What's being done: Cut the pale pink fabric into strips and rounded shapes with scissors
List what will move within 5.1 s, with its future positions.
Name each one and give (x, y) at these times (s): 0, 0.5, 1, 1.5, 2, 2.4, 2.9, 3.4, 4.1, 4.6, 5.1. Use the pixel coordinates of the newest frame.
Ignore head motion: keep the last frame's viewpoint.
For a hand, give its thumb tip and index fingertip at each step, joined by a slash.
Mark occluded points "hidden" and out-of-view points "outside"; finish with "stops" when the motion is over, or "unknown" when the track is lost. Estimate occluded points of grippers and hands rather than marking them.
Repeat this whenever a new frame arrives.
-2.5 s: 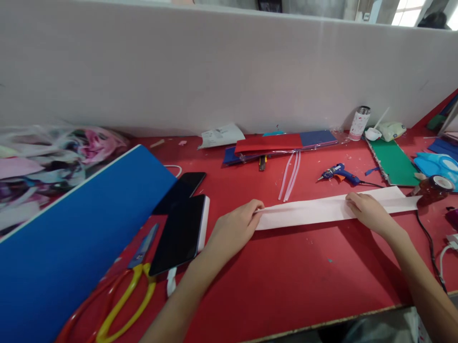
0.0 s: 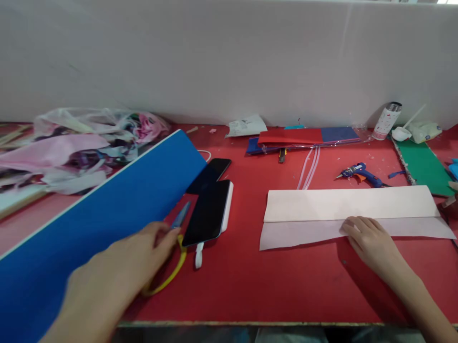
pale pink fabric strip: (351, 212) (355, 211) (367, 208) (367, 203) (357, 209) (359, 200) stops
scissors with red and yellow handles: (172, 240) (167, 236) (190, 231) (224, 185) (245, 182) (251, 177) (251, 173) stops
left hand: (178, 228)/(170, 236) (169, 248)/(149, 261) (173, 249)/(186, 220) (193, 189)/(220, 173) (223, 178)/(243, 167) (232, 176)/(251, 165) (240, 178)/(252, 161) (237, 176)/(255, 160) (236, 175)/(254, 161) (231, 173)/(251, 162) (229, 170)/(249, 163)
right hand: (352, 232)/(342, 231) (318, 227)/(313, 231) (319, 195)/(319, 203) (322, 192)/(325, 201) (319, 190)/(323, 198) (318, 180)/(328, 188) (320, 177)/(329, 184) (319, 178)/(325, 186) (318, 176)/(327, 184) (318, 170)/(333, 177) (317, 172)/(319, 177)

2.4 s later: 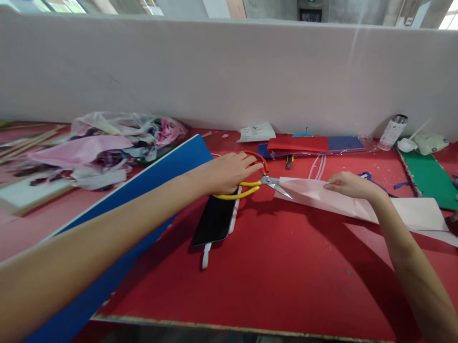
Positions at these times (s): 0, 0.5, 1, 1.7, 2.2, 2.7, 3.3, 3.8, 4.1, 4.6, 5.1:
scissors with red and yellow handles: (260, 181) (262, 178) (265, 178) (265, 177) (264, 177) (264, 176) (265, 176) (265, 176) (263, 178) (263, 180) (271, 179)
right hand: (325, 187)/(334, 195) (326, 184)/(336, 192) (325, 185)/(331, 193) (325, 183)/(334, 191) (325, 177)/(340, 185) (324, 179)/(326, 184) (296, 174)/(301, 181) (298, 173)/(300, 178) (299, 172)/(304, 180) stops

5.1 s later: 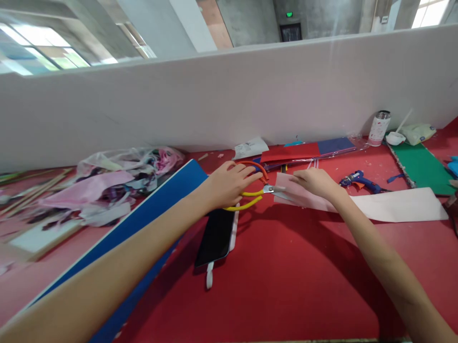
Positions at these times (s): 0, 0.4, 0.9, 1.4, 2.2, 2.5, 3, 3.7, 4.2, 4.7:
scissors with red and yellow handles: (264, 191) (267, 189) (269, 189) (269, 189) (271, 191) (275, 191) (279, 193) (278, 192) (284, 193) (292, 193)
left hand: (239, 190)/(261, 177) (244, 190)/(265, 174) (250, 189)/(268, 175) (249, 184)/(266, 178) (251, 187)/(269, 179) (256, 190)/(273, 178) (259, 191)/(275, 178) (258, 185)/(272, 182) (263, 188)/(276, 180) (271, 187)/(271, 188)

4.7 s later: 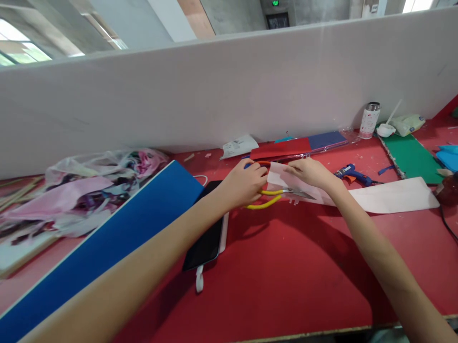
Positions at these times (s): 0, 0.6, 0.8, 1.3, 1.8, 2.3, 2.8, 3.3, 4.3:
pale pink fabric strip: (359, 199) (359, 197) (359, 198) (359, 198) (361, 197) (348, 194) (338, 192) stops
scissors with red and yellow handles: (283, 191) (289, 192) (290, 192) (293, 193) (295, 194) (294, 191) (299, 192) (297, 190) (308, 188)
left hand: (261, 185)/(261, 187) (266, 186)/(270, 185) (267, 188)/(270, 187) (269, 187)/(273, 189) (271, 190)/(277, 190) (271, 193)/(283, 185) (288, 193)/(285, 190) (284, 190)/(289, 185) (292, 186)/(295, 183)
right hand: (285, 168)/(291, 178) (285, 167)/(291, 177) (285, 167)/(291, 177) (284, 168)/(291, 178) (288, 168)/(291, 172) (334, 179)/(337, 186) (333, 179)/(333, 182) (335, 178)/(335, 181) (337, 175)/(337, 181)

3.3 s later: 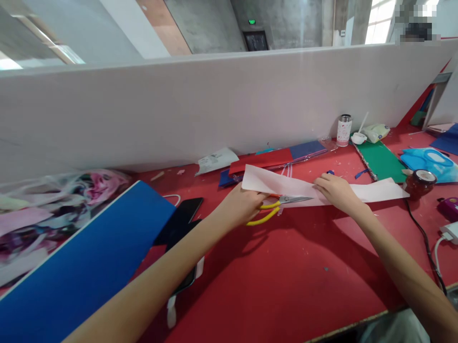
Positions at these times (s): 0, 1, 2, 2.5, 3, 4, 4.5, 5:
pale pink fabric strip: (321, 198) (322, 199) (323, 199) (324, 201) (326, 203) (334, 197) stops
scissors with red and yellow handles: (279, 201) (290, 198) (300, 202) (302, 203) (312, 202) (311, 206) (314, 203) (305, 214)
left hand: (266, 203)/(271, 197) (273, 198)/(277, 194) (283, 202)/(287, 196) (284, 196)/(286, 197) (292, 200)/(298, 192) (297, 203)/(295, 199) (310, 204)/(306, 191) (301, 199)/(302, 197)
right hand: (315, 186)/(316, 189) (317, 183)/(317, 188) (317, 183)/(317, 188) (318, 183)/(318, 190) (318, 183)/(316, 188) (354, 178)/(348, 182) stops

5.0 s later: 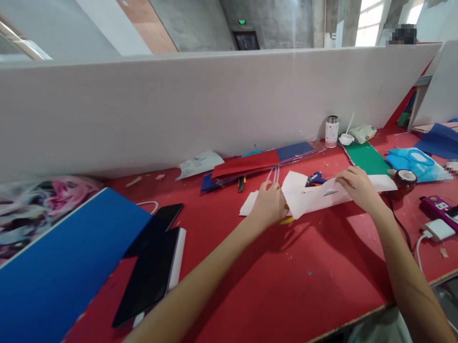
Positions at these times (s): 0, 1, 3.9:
scissors with red and yellow handles: (291, 218) (301, 220) (337, 192)
left hand: (287, 203)/(288, 201) (305, 209)/(302, 191) (316, 179)/(326, 185)
right hand: (338, 178)/(334, 182) (339, 176)/(335, 182) (345, 165)/(341, 169)

